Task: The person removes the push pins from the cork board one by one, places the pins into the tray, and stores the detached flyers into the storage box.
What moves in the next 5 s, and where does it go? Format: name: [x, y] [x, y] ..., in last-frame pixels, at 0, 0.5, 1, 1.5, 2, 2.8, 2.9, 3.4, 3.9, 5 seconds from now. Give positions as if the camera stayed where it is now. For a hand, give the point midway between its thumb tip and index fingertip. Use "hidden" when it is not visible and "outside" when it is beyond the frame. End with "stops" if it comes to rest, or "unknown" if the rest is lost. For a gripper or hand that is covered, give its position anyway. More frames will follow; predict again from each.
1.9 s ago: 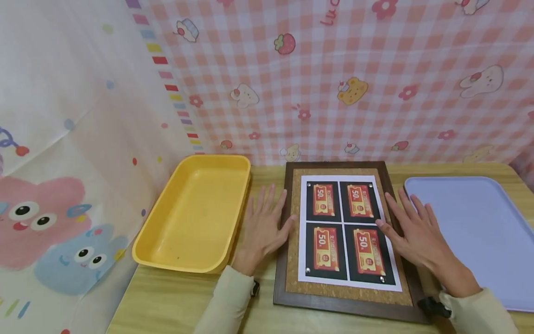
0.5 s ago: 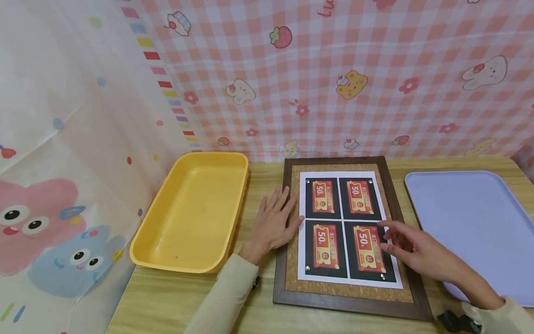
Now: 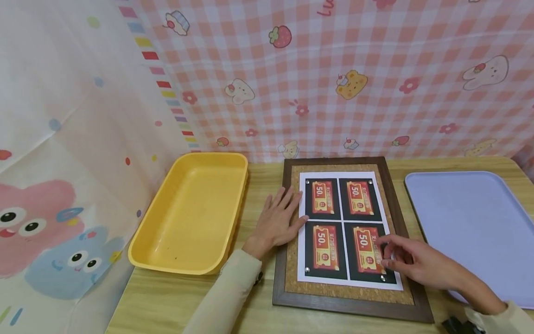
right hand: [371, 248] [373, 260] [372, 266] [373, 266] [374, 270] [374, 274] stops

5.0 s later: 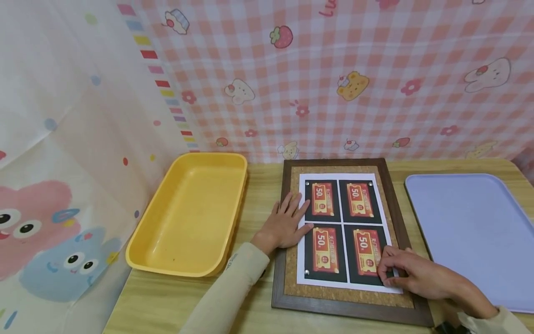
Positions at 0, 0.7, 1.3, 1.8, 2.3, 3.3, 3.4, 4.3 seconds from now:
silver push pin: [385, 281] [388, 281] [384, 268] [389, 256] [395, 245] [417, 228] [420, 226] [433, 221]
right hand: [377, 278] [380, 278] [378, 265] [380, 252] [387, 240] [409, 224] [412, 222] [423, 216]

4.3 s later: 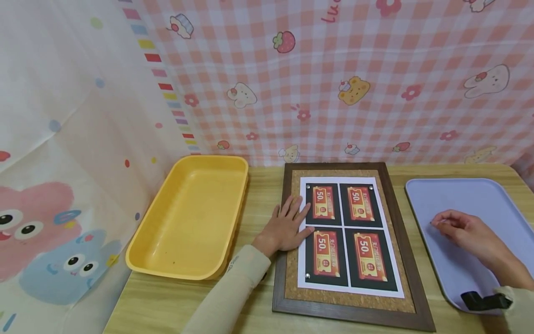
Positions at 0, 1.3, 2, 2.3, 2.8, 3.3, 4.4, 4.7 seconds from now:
right hand: [423, 220] [426, 223] [426, 224] [425, 222] [425, 218] [411, 216] [365, 226] [355, 231]

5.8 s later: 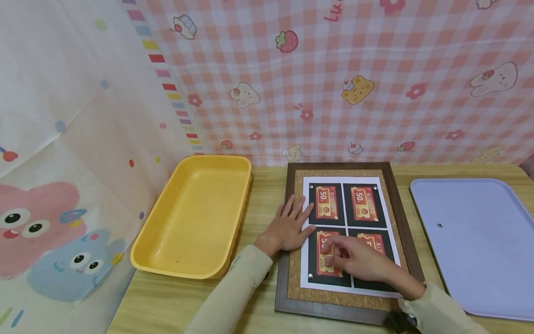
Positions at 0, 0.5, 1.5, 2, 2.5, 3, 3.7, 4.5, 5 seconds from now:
right hand: [321, 253] [309, 265] [305, 272] stops

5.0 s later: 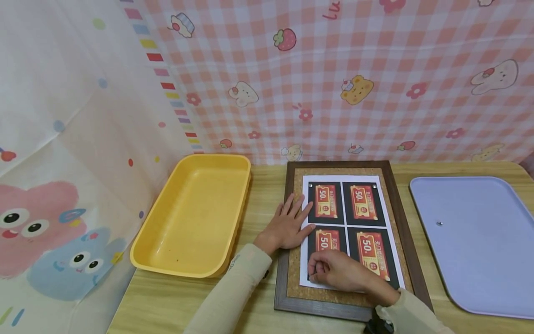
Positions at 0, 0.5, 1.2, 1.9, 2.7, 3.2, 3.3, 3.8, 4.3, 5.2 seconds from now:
silver push pin: [310, 276] [311, 275] [313, 275] [319, 269] [335, 254] [344, 251] [348, 249] [360, 244] [365, 240] [377, 234]
right hand: [307, 271] [308, 271] [310, 272] [314, 266] [331, 253] [339, 248] [342, 247] [355, 241] [360, 237] [371, 231]

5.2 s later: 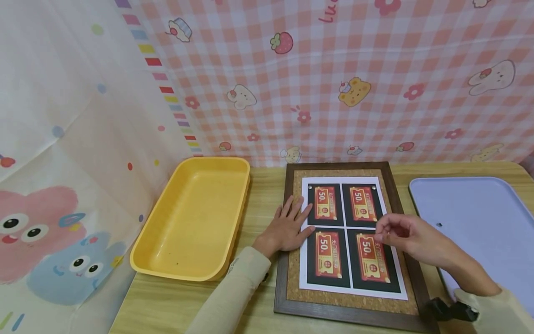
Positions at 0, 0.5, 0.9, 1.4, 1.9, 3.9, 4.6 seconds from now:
silver push pin: [376, 236] [389, 228] [400, 223] [412, 219] [419, 216] [435, 221] hidden
right hand: [371, 233] [383, 227] [393, 220] [405, 216] [412, 212] [424, 215] [425, 215]

